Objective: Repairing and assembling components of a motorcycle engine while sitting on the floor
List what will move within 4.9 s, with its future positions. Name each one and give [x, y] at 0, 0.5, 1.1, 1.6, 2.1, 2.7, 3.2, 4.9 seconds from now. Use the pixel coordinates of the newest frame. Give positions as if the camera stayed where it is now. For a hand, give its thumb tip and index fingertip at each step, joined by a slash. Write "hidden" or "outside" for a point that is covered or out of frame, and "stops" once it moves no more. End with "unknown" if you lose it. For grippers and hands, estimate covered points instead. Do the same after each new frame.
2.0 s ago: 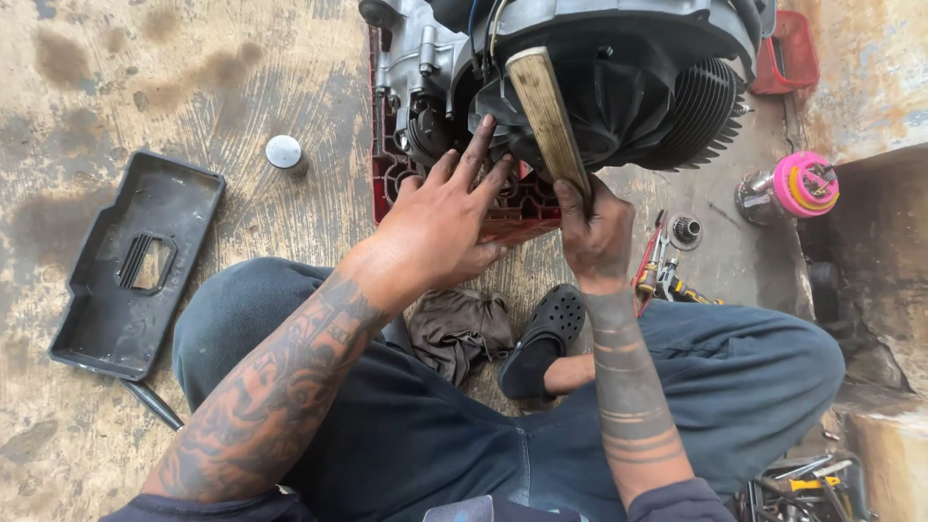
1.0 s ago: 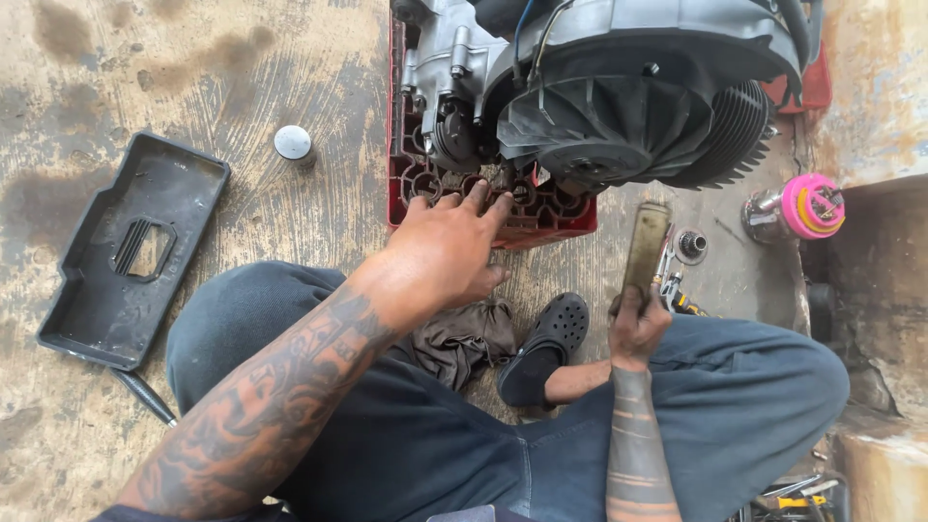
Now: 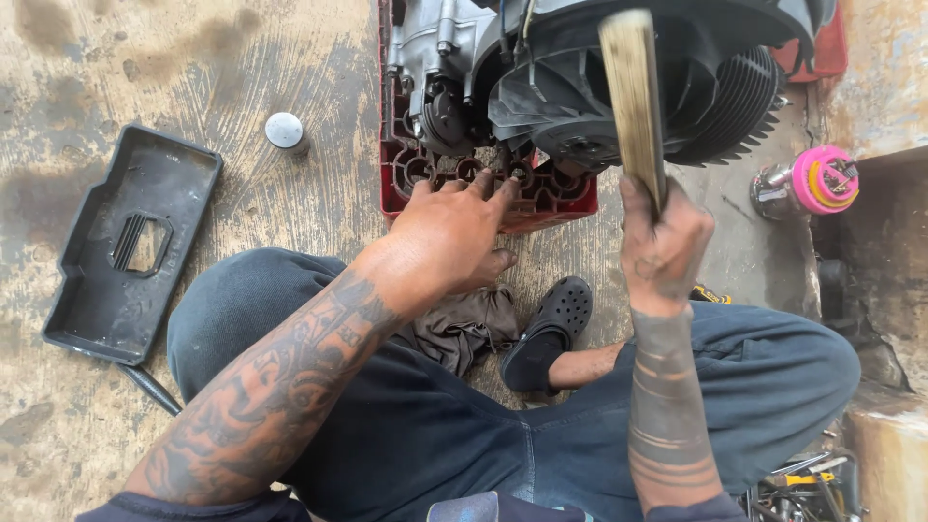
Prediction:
wooden-handled wire brush: [635, 113] [649, 235] [592, 228] [608, 216] [608, 218] [649, 218] [631, 254] [611, 275]
grey motorcycle engine: [594, 51] [594, 51] [594, 51] [594, 51] [594, 51] [594, 51] [594, 51] [605, 4]
left hand: [512, 254]/[507, 184] [505, 258]/[499, 188] [496, 246]/[489, 184] [512, 204]/[491, 149] [509, 218]/[490, 163] [465, 228]/[453, 179] [406, 245]/[387, 197] unknown
right hand: [636, 180]/[632, 211] [627, 266]/[620, 293] [588, 244]/[577, 264] [601, 244]/[611, 261] [599, 245]/[608, 256] [644, 242]/[626, 266] [618, 274]/[634, 281] [534, 177]/[586, 194]

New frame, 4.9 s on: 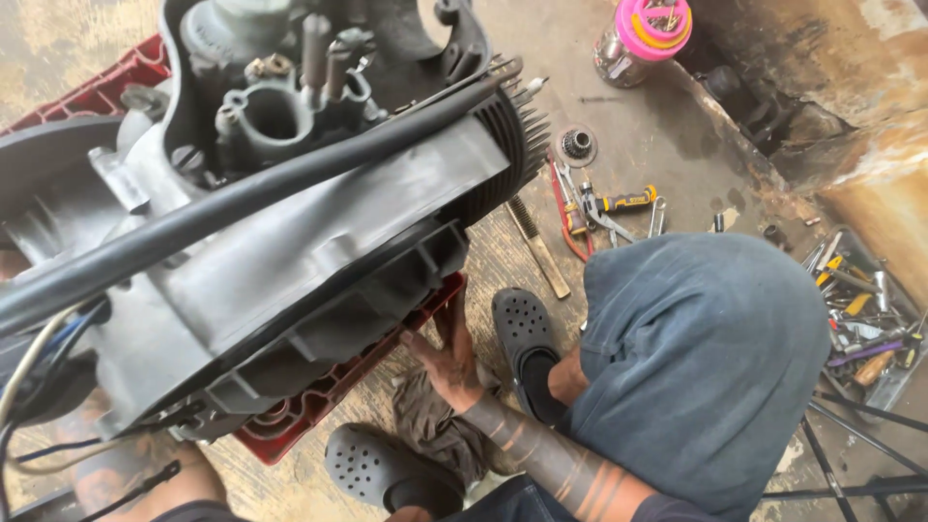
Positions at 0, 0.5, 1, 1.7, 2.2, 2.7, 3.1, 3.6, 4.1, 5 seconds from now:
red plastic crate: [312, 370] [262, 274] [254, 296] [249, 351] [274, 370] [326, 363] [317, 365] [317, 308] [312, 264] [340, 257]
grey motorcycle engine: [268, 218] [301, 214] [337, 237] [344, 267] [326, 294] [366, 317] [378, 303] [351, 212] [313, 144] [323, 74]
right hand: [383, 335]/[451, 275] [423, 335]/[453, 279] [468, 301]/[479, 263] [437, 263]/[430, 249] [446, 241]/[437, 257] [527, 362]/[518, 334] [497, 392]/[496, 361] [514, 289]/[496, 272] [508, 189]/[501, 177] [527, 133]/[520, 132]

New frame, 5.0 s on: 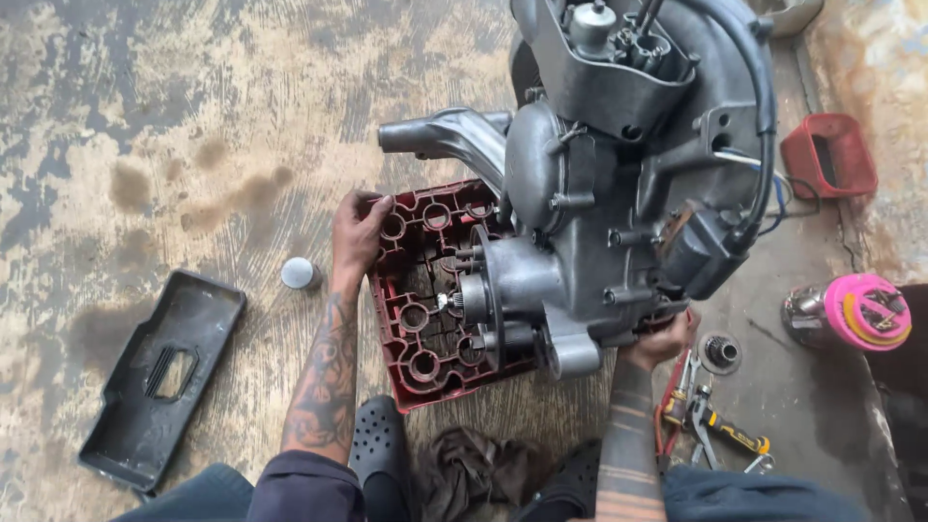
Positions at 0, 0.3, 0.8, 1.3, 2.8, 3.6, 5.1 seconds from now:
red plastic crate: [500, 283] [510, 307] [520, 323] [546, 299] [558, 331] stops
grey motorcycle engine: [609, 181] [602, 187] [553, 181] [544, 164] [566, 259] stops
left hand: [395, 199]/[386, 199] [387, 247]/[381, 250] [406, 337]/[398, 346] [453, 348]/[439, 348] [529, 411]/[509, 359] [551, 489]/[553, 409] [549, 483]/[571, 473]
right hand: [690, 308]/[684, 303] [691, 273]/[683, 273] [662, 211]/[653, 221] [652, 134]/[650, 149] outside [659, 407]/[667, 412] [544, 506]/[543, 493]

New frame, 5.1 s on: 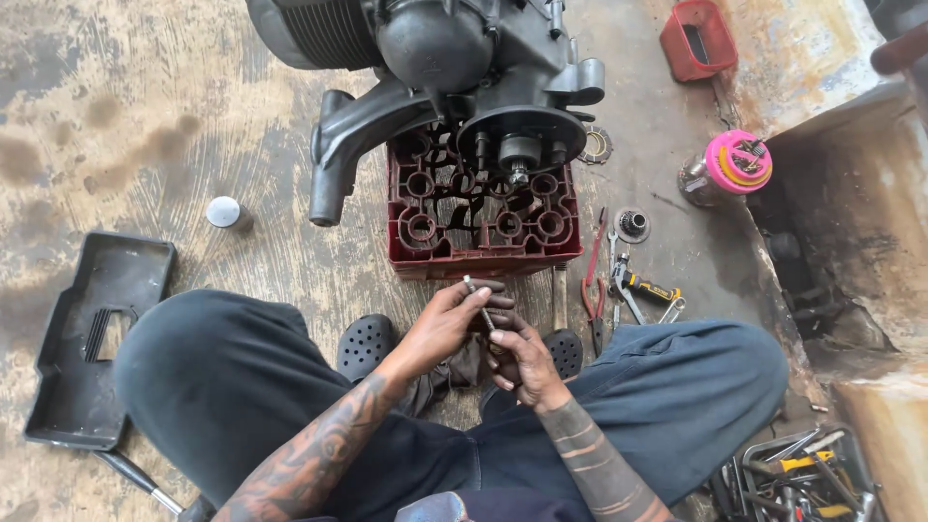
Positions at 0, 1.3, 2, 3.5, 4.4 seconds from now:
yellow-handled screwdriver: [489, 322] [477, 334] [498, 337] [496, 341] [513, 271]
left hand: [487, 290]/[506, 285] [480, 312]/[485, 310] [475, 338]/[492, 323] [477, 326]/[493, 275] [503, 245]/[493, 220]
right hand: [494, 333]/[492, 326] [480, 357]/[483, 353] [497, 340]/[507, 336] [483, 340]/[494, 337] [521, 287]/[515, 259]

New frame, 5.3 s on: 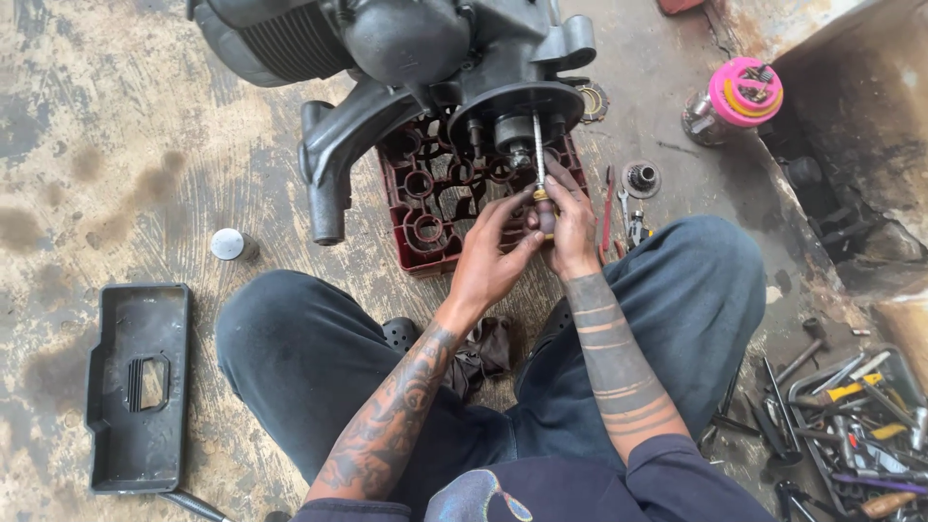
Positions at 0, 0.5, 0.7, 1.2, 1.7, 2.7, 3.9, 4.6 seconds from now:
yellow-handled screwdriver: [541, 181] [551, 172] [544, 170] [546, 181] [544, 181] [539, 179] [563, 178] [558, 181]
black plastic tray cover: [141, 386] [141, 386] [141, 386] [141, 386] [141, 386] [141, 386] [115, 393] [286, 321]
left hand: [542, 234]/[529, 189] [560, 250]/[547, 189] [544, 252]/[541, 197] [544, 242]/[538, 194] [542, 244]/[520, 182] [546, 230]/[529, 220] [199, 383]/[153, 383] [311, 365]/[316, 347]
right hand: [547, 179]/[544, 158] [564, 167]/[545, 154] [544, 171]/[545, 146] [548, 186]/[550, 144] [541, 177]/[532, 183] [542, 175]/[526, 193] [573, 179]/[566, 192] [563, 183]/[559, 194]

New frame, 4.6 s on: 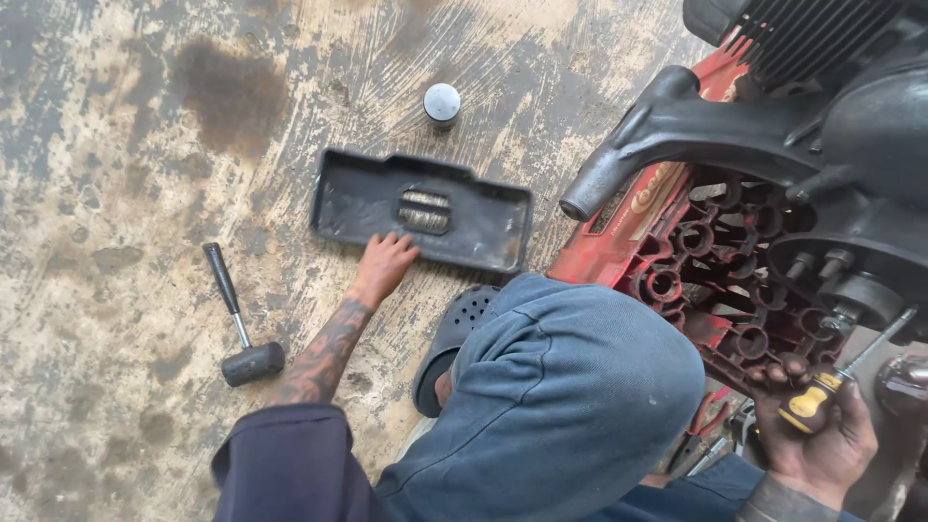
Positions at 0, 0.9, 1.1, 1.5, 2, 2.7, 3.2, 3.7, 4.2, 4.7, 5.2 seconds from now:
yellow-handled screwdriver: [838, 377] [839, 358] [812, 351] [833, 360] [845, 366] [855, 369] [859, 373] [834, 361] [826, 358] [699, 380] [484, 312]
black plastic tray cover: [420, 212] [475, 186] stops
left hand: [401, 261]/[417, 251] [529, 335]/[541, 286] [767, 478]/[768, 400] [808, 417]/[765, 371] [849, 428]/[808, 384] [860, 416]/[827, 394] [850, 430]/[838, 395] [833, 424]/[811, 393] [812, 377]/[808, 367] [674, 422]/[671, 398] [482, 333]/[478, 329]
right hand: [847, 386]/[820, 384] [844, 375]/[815, 361] [816, 350]/[825, 349] [815, 333]/[825, 327] [845, 338]/[828, 335] [882, 337]/[851, 341] [877, 345]/[869, 355] [857, 316]/[856, 341] [898, 287]/[898, 292] [792, 349]/[783, 346] [541, 279]/[535, 287]

